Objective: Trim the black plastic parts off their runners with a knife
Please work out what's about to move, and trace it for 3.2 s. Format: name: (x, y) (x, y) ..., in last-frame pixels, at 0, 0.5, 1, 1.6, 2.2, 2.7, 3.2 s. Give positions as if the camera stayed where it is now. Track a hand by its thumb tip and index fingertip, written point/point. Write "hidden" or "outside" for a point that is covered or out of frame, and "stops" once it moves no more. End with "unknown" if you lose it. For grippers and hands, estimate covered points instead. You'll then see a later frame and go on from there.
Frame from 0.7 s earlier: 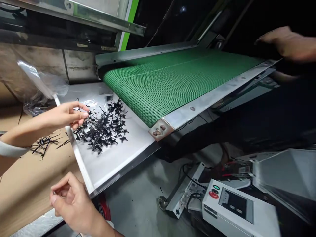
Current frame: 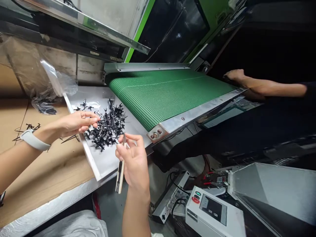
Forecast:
utility knife with a pale handle: (121, 166) (115, 160) (125, 158) (126, 160) (127, 161) (82, 185) (78, 180)
black plastic runner with four parts: hidden hidden hidden hidden hidden (74, 150) (43, 118)
left hand: (105, 126)/(98, 122) (106, 130)/(102, 128) (109, 125)/(107, 118) (100, 127)/(103, 119) (98, 120)/(97, 124) (81, 143)/(72, 158) (46, 109)/(38, 126)
right hand: (117, 143)/(126, 138) (113, 136)/(122, 131) (118, 138)/(131, 133) (116, 142)/(130, 134) (122, 145)/(135, 138) (69, 181)/(85, 161) (75, 164)/(80, 153)

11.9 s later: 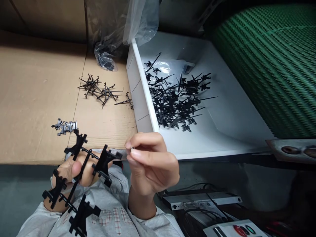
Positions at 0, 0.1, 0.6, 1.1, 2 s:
right hand: (132, 155)/(125, 157) (134, 157)/(124, 164) (134, 157)/(122, 165) (132, 158)/(121, 169) (129, 156)/(120, 166)

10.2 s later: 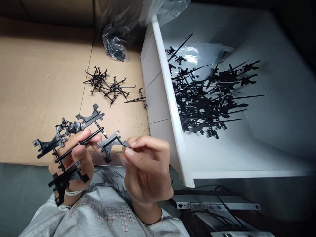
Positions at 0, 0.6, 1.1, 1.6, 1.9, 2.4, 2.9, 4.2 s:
utility knife with a pale handle: (126, 147) (134, 158) (136, 161) (138, 162) (142, 163) (140, 163) (140, 164) (135, 163)
black plastic runner with four parts: hidden (83, 171) (82, 176) (83, 179) (83, 175) (85, 176) (85, 173) (79, 170)
right hand: (129, 151)/(120, 149) (135, 160)/(129, 163) (129, 164)/(129, 144) (137, 164)/(128, 152) (135, 169)/(130, 148) (138, 165)/(129, 154) (136, 169)/(126, 152) (123, 167)/(123, 155)

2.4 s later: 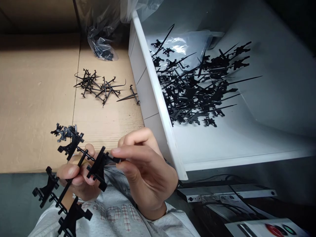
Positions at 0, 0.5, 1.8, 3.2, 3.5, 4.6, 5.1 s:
utility knife with a pale handle: (120, 160) (120, 161) (117, 160) (113, 160) (117, 152) (120, 146) (111, 158)
black plastic runner with four parts: (73, 178) (72, 175) (68, 173) (65, 175) (63, 168) hidden hidden
left hand: (69, 181)/(77, 174) (62, 183)/(73, 169) (56, 181)/(67, 175) (54, 182)/(67, 175) (68, 163)/(67, 164) unknown
right hand: (119, 162)/(107, 152) (118, 166)/(105, 151) (109, 165)/(102, 153) (105, 161)/(95, 152) (112, 156)/(109, 139) (119, 146)/(120, 139) (118, 147)/(116, 138)

